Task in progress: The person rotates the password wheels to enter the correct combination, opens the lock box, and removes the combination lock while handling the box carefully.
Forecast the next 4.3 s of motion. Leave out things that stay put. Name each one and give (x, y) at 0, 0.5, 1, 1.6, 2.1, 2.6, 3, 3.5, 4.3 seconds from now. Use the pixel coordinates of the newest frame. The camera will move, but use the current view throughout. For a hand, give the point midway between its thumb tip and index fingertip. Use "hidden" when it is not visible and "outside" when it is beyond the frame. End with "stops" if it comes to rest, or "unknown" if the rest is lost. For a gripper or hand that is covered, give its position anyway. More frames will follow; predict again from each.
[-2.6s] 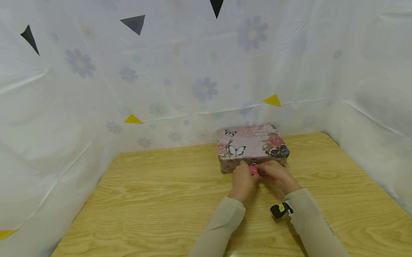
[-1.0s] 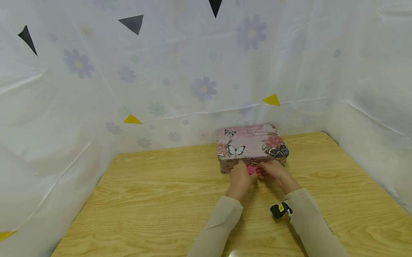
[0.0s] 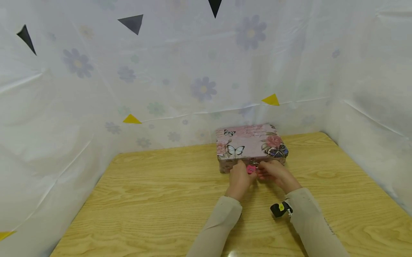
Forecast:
small pink combination padlock: (252, 169) (254, 170) (255, 169) (257, 169) (257, 169) (254, 166) (252, 165) (251, 164) (243, 165)
right hand: (259, 169) (263, 167) (262, 166) (262, 166) (261, 164) (258, 164) (258, 164) (256, 163) (248, 163)

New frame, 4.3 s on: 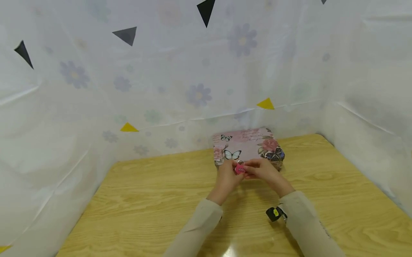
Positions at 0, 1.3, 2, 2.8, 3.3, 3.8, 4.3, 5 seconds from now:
small pink combination padlock: (240, 168) (214, 172) (205, 177) (204, 182) stops
left hand: (243, 171) (214, 173) (207, 181) (205, 186) (204, 186) (204, 187) (199, 187) (207, 186)
right hand: (245, 167) (220, 169) (211, 179) (209, 186) (209, 186) (210, 185) (213, 187) (237, 186)

